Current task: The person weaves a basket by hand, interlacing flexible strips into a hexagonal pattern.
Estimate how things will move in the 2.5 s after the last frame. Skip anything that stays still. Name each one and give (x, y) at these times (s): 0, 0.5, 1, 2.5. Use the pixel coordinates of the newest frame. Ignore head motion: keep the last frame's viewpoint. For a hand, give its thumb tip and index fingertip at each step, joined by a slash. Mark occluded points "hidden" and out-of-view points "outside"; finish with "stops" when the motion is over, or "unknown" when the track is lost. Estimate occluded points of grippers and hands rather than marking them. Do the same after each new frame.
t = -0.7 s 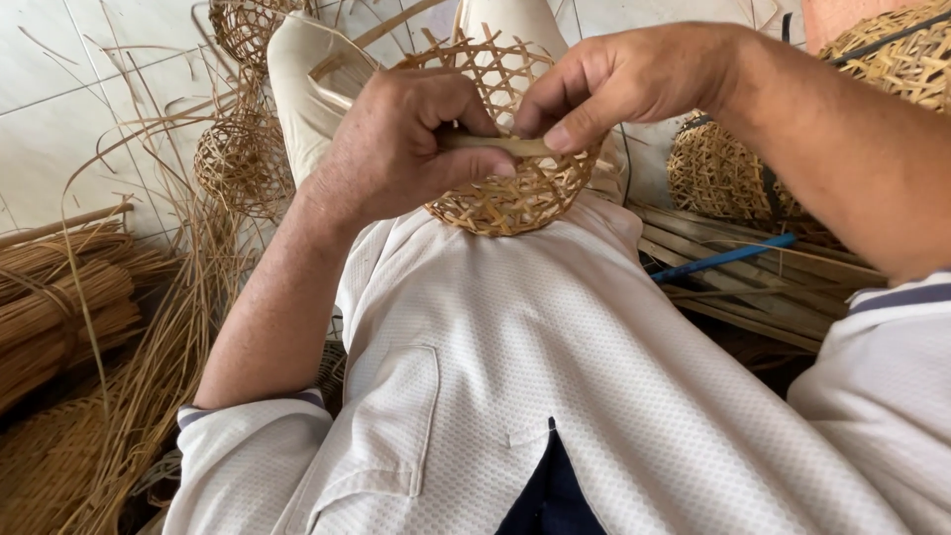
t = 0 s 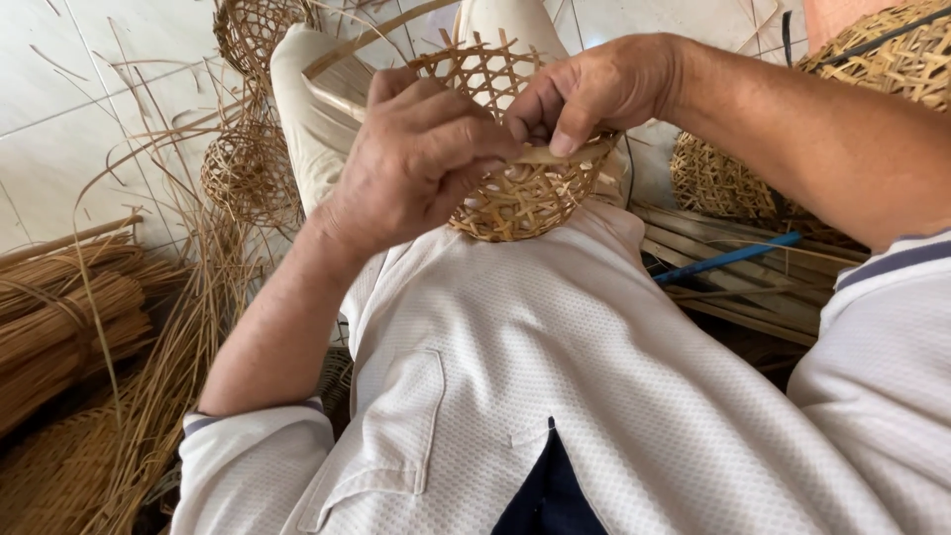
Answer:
wide bamboo rim strip: (523, 153) (490, 138) (507, 139) (378, 119)
left hand: (504, 155)/(514, 145) (545, 187)/(527, 161) (538, 171)/(520, 158) (533, 144)/(484, 123)
right hand: (567, 153)/(535, 166) (574, 141)/(536, 157) (574, 138)/(529, 154) (543, 138)/(522, 144)

